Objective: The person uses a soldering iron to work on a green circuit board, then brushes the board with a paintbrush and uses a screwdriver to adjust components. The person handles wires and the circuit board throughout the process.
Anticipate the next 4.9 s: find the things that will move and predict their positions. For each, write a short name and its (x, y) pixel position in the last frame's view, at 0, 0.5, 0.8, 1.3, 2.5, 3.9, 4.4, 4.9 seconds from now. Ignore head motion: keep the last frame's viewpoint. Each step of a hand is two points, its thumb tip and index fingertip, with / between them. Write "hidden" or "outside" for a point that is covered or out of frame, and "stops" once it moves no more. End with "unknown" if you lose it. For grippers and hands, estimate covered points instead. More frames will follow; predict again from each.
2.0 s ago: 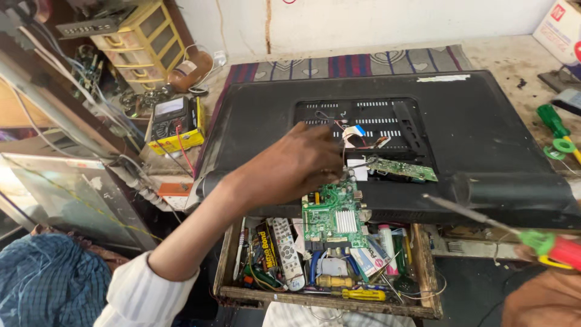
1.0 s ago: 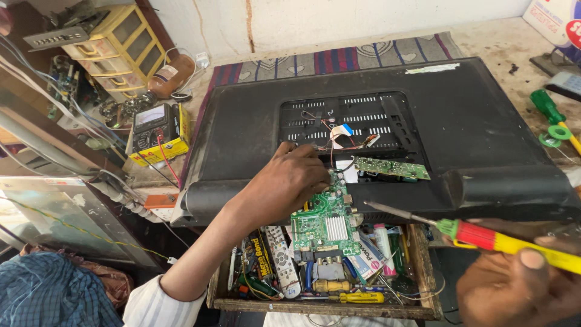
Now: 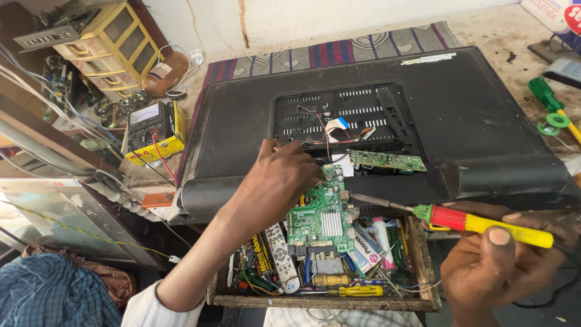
red and yellow soldering iron: (448, 218) (436, 215) (420, 208) (400, 191) (380, 141) (366, 135) stops
right hand: (499, 233)/(516, 223) (489, 227)/(510, 219) (465, 218)/(491, 208) (434, 183)/(455, 172) (395, 106)/(411, 102) (370, 96)/(389, 104) (367, 95)/(385, 99) (368, 96)/(385, 99)

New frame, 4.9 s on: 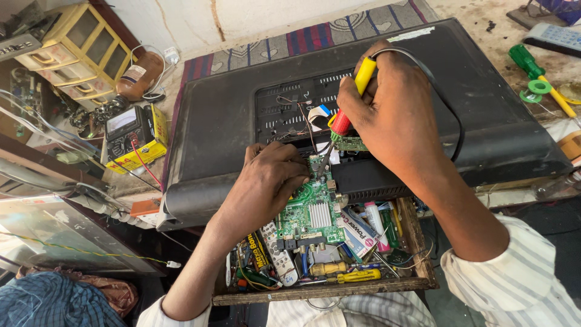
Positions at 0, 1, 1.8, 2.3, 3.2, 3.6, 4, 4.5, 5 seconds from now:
red and yellow soldering iron: (342, 123) (343, 122) (344, 123) (346, 124) (343, 125) (344, 125) (376, 112) (418, 193) (384, 203)
right hand: (342, 80)/(360, 81) (344, 80)/(361, 82) (345, 84)/(361, 82) (347, 83)/(363, 83) (343, 86)/(359, 82) (348, 86)/(362, 83) (392, 70)/(412, 66) (407, 227)/(416, 211) (336, 234)/(363, 218)

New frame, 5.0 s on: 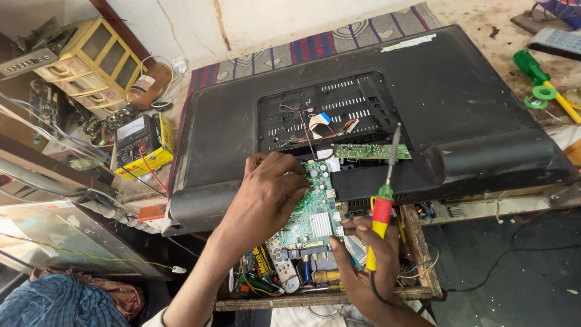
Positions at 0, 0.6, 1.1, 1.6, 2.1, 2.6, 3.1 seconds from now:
red and yellow soldering iron: (382, 211) (384, 215) (389, 215) outside outside (534, 82) (380, 134)
green circuit board with silver heatsink: (309, 213) (305, 210) (312, 209) (309, 213) (304, 207) (300, 214) (295, 217)
small round yellow flux tin: (576, 98) hidden hidden hidden outside (442, 144) (337, 184)
thin black wire: (324, 157) (317, 160) (321, 159) (324, 157) (323, 158) (321, 160) (308, 163)
left hand: (306, 192)/(304, 189) (284, 193)/(290, 187) (283, 207)/(298, 199) (285, 209)/(293, 202) (284, 204)/(288, 203) (313, 166)/(316, 153) (297, 186)/(299, 178)
right hand: (335, 241)/(360, 225) (334, 244)/(356, 228) (342, 242)/(371, 232) outside outside (449, 166)/(493, 124) (348, 204)/(367, 166)

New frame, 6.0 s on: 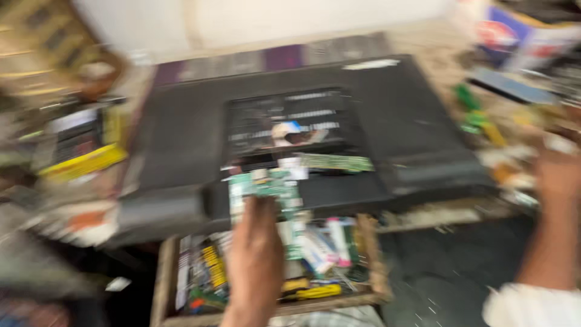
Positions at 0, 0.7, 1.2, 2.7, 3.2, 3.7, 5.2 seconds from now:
red and yellow soldering iron: hidden outside (579, 164) hidden hidden (470, 116) (286, 151)
left hand: (268, 234)/(270, 205) (270, 215)/(269, 206) (267, 214)/(267, 207) (272, 221)/(270, 203) (271, 230)/(271, 202) stops
right hand: (522, 136)/(564, 115) outside outside unknown

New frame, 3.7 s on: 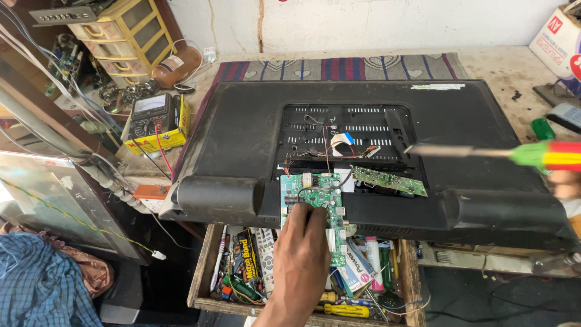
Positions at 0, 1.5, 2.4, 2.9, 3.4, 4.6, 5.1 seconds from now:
red and yellow soldering iron: (561, 156) (353, 162) (338, 163) (339, 164) (336, 164) (338, 164) (354, 161)
right hand: (558, 151)/(537, 151) (358, 144)/(362, 150) (335, 146)/(344, 145) (339, 146)/(346, 147) (333, 149)/(345, 149) (334, 151)/(345, 150) (354, 150)/(365, 150)

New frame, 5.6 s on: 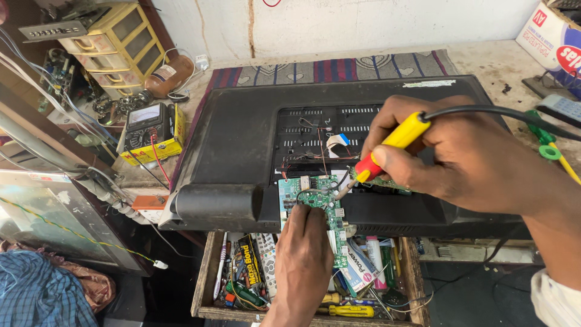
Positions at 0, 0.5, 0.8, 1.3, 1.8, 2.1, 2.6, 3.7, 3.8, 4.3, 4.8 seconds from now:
red and yellow soldering iron: (369, 168) (474, 190) (529, 234) (503, 261) (370, 272) (384, 282) (470, 307) (521, 283) (509, 282) outside outside
thin silver solder wire: (413, 308) (413, 308) (413, 308) (409, 307) (405, 306) (409, 305) (392, 298) (413, 289) (420, 290) (408, 290) (426, 289)
left hand: (321, 233)/(320, 212) (321, 233)/(319, 214) (317, 227)/(314, 215) (247, 262)/(246, 243) (322, 323)/(330, 307) (336, 316)/(350, 295) (370, 298)/(375, 290) (403, 293)/(404, 289) (407, 295)/(408, 291) (397, 291)/(396, 288) (421, 289)/(416, 288)
right hand: (384, 159)/(383, 161) (515, 175)/(499, 163) (563, 248)/(536, 224) (490, 272)/(487, 247) (339, 298)/(348, 288) (353, 303)/(370, 295) (418, 309)/(445, 310) (450, 301)/(511, 301) (447, 300)/(504, 298) outside outside

